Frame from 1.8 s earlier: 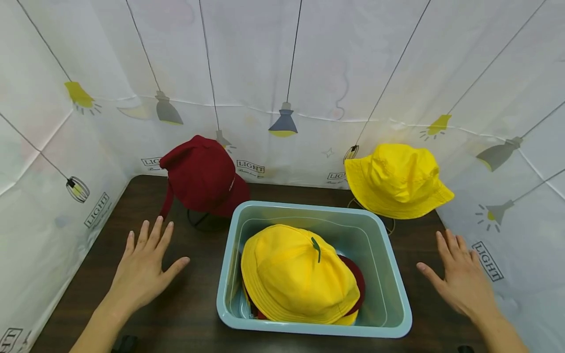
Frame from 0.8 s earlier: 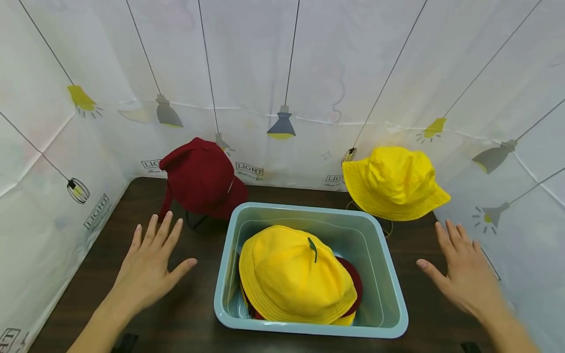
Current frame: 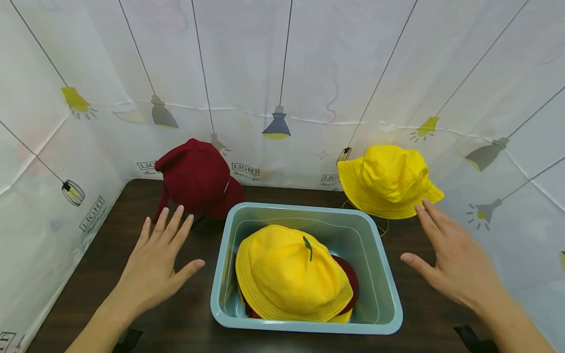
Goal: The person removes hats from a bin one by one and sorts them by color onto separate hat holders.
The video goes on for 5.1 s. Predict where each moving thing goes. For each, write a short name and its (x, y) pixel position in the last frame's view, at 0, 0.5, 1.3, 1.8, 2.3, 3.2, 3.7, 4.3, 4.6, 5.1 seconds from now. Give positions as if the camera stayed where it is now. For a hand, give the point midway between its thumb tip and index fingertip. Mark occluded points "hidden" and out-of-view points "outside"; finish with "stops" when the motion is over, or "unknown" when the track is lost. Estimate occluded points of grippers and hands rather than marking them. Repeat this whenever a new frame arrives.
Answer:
yellow bucket hat with green sprout: (292, 274) (292, 274) (292, 274) (292, 274) (292, 274) (292, 273) (294, 273) (298, 271) (302, 269) (310, 261)
right hand: (411, 230) (394, 228) (358, 233) (338, 239) (319, 245) (317, 249) (318, 245) (325, 241) (329, 236) (341, 228)

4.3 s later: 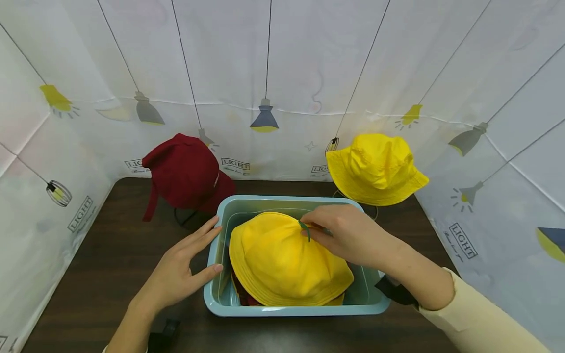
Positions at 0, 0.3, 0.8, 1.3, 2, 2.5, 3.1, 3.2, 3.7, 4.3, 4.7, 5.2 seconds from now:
yellow bucket hat with green sprout: (289, 260) (292, 258) (298, 249) (310, 234) (332, 219) (348, 209) (369, 191) (373, 190) (387, 171) (405, 154) (414, 145) (422, 134)
right hand: (313, 230) (317, 225) (327, 215) (340, 204) (367, 188) (383, 171) (407, 149) (410, 146) (431, 127) (456, 108) (462, 98) (471, 83)

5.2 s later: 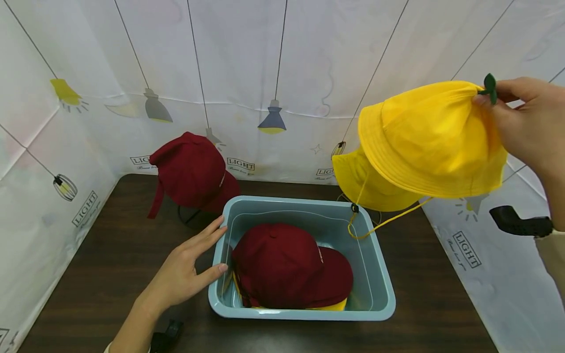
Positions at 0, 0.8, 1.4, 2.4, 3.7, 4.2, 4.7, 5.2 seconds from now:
yellow bucket hat with green sprout: (433, 140) (429, 136) (417, 146) (401, 161) (386, 168) stops
right hand: (484, 91) (477, 93) (456, 107) (432, 126) (412, 138) (411, 139) (413, 140) (429, 130)

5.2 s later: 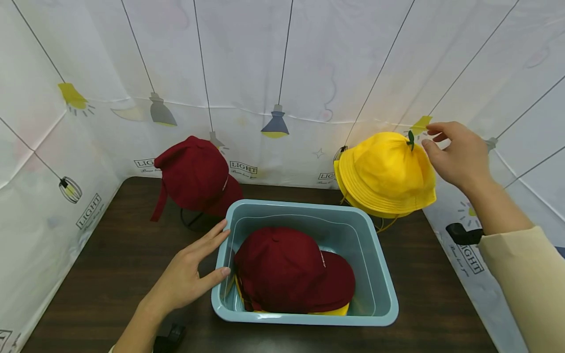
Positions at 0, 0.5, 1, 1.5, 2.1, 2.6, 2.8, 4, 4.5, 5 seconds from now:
right hand: (431, 135) (423, 139) (406, 149) (386, 159) (355, 180) (334, 193) (327, 199) (292, 237) (288, 245) (287, 248)

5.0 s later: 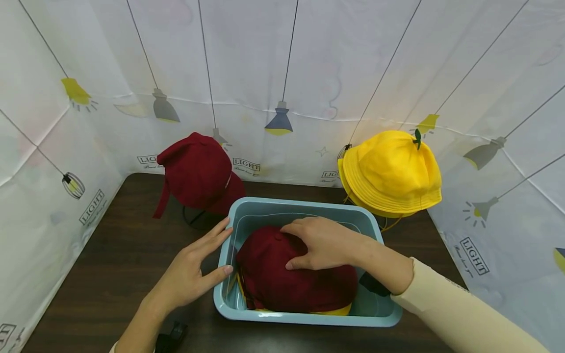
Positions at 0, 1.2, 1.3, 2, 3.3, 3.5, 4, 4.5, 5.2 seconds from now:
dark red baseball cap: (291, 271) (291, 268) (291, 268) (292, 264) (293, 256) (294, 252) (297, 245) (301, 235) (301, 216)
right hand: (290, 247) (293, 241) (294, 240) (297, 237) (307, 229) (309, 226) (315, 217) (321, 208) (321, 186)

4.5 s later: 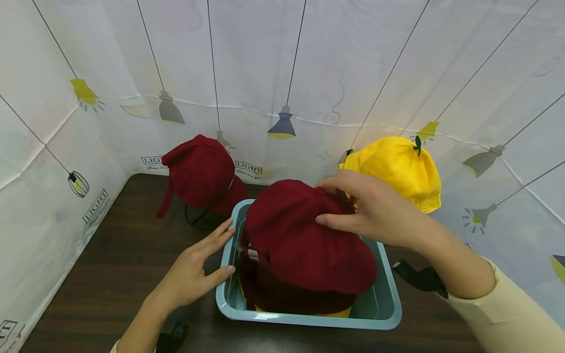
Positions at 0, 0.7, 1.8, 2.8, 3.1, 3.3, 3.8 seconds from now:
dark red baseball cap: (305, 235) (305, 217) (291, 190) (267, 162) (262, 158) (256, 153) (238, 144)
right hand: (324, 209) (324, 188) (308, 161) (289, 136) (284, 131) (282, 128) (267, 120)

